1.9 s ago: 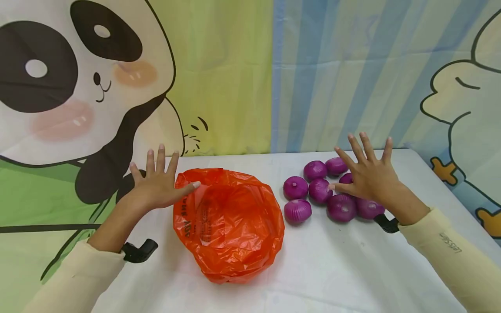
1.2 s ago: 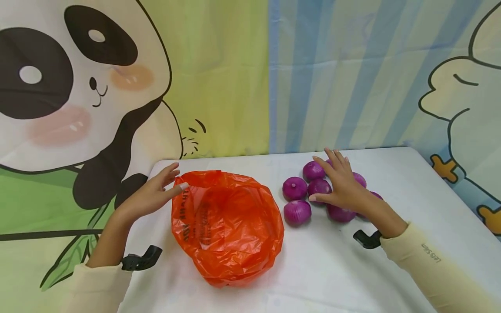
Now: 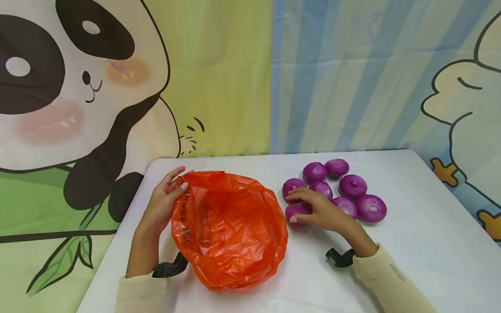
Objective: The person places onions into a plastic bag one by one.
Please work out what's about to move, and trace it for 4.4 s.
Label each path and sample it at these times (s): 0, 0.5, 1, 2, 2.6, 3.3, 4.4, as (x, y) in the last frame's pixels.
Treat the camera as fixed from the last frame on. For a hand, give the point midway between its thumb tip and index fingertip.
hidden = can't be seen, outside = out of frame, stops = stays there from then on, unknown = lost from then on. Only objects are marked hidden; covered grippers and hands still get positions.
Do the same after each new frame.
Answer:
red plastic bag: (230, 229) (236, 232) (238, 233) (238, 236) (241, 238) stops
purple onion: (297, 214) (299, 219) (299, 215) (312, 196) (310, 192) (265, 186) (231, 214)
left hand: (183, 175) (191, 177) (193, 177) (192, 177) (195, 179) (199, 179) (202, 180)
right hand: (288, 211) (288, 223) (285, 216) (301, 193) (297, 188) (249, 185) (215, 219)

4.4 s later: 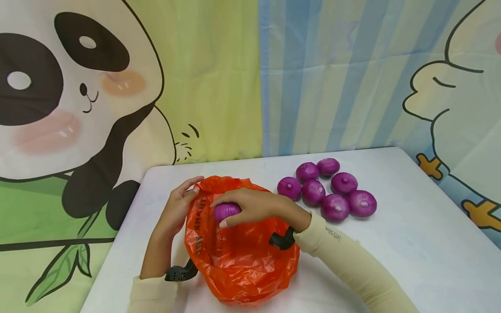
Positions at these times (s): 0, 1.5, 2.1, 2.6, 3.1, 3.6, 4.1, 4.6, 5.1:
purple onion: (228, 213) (227, 230) stops
right hand: (213, 219) (221, 228) (227, 224) (242, 212) (265, 187) (274, 178) (278, 180) (279, 181) (276, 186)

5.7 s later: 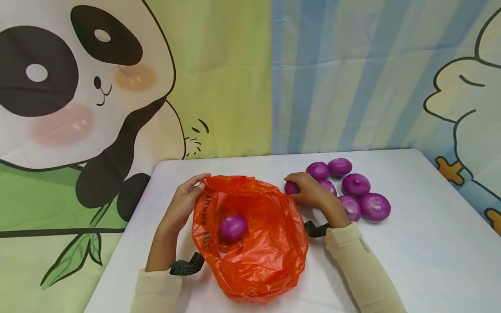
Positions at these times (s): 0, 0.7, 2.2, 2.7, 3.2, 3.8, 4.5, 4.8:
purple onion: (294, 188) (294, 181) (255, 214) (253, 229) (255, 230) stops
right hand: (284, 189) (286, 181) (248, 215) (243, 231) (246, 235) (246, 239) (244, 242) (244, 237)

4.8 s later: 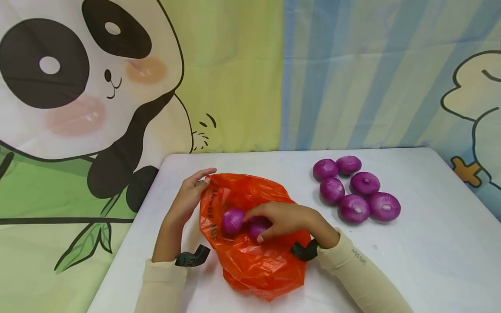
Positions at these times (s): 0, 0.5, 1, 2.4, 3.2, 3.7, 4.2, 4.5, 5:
purple onion: (354, 209) (354, 209) (354, 209) (354, 209) (354, 212) (354, 210) (341, 202) (325, 196) (300, 194)
right hand: (248, 232) (262, 215) (289, 200) (350, 198) (346, 212) (346, 210) (335, 203) (319, 195) (294, 195)

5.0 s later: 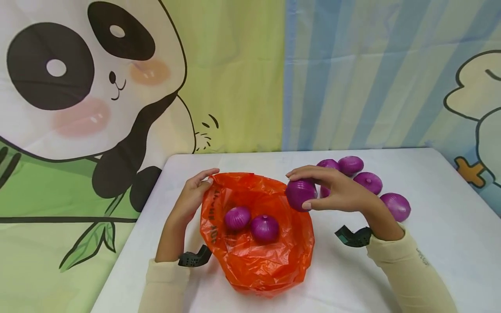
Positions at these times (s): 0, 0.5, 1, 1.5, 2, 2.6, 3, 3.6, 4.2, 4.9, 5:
purple onion: (301, 194) (269, 213) (258, 223) (252, 232) (248, 238) (243, 246) stops
right hand: (296, 194) (261, 215) (248, 227) (242, 238) (238, 244) (242, 245) (244, 244) (261, 226) (294, 196) (323, 188) (327, 188)

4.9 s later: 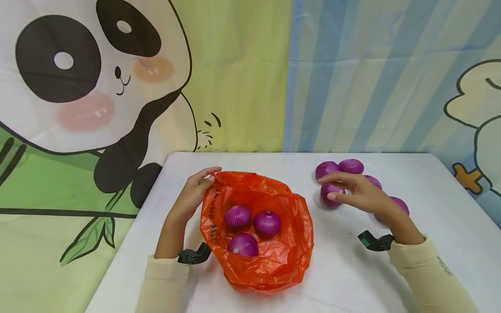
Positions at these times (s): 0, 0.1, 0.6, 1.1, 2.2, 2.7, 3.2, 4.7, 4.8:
purple onion: (333, 194) (333, 194) (333, 194) (332, 194) (329, 193) (326, 190) (320, 183) (254, 205) (254, 208)
right hand: (324, 190) (328, 189) (338, 186) (332, 190) (323, 195) (322, 191) (316, 187) (248, 208) (248, 212)

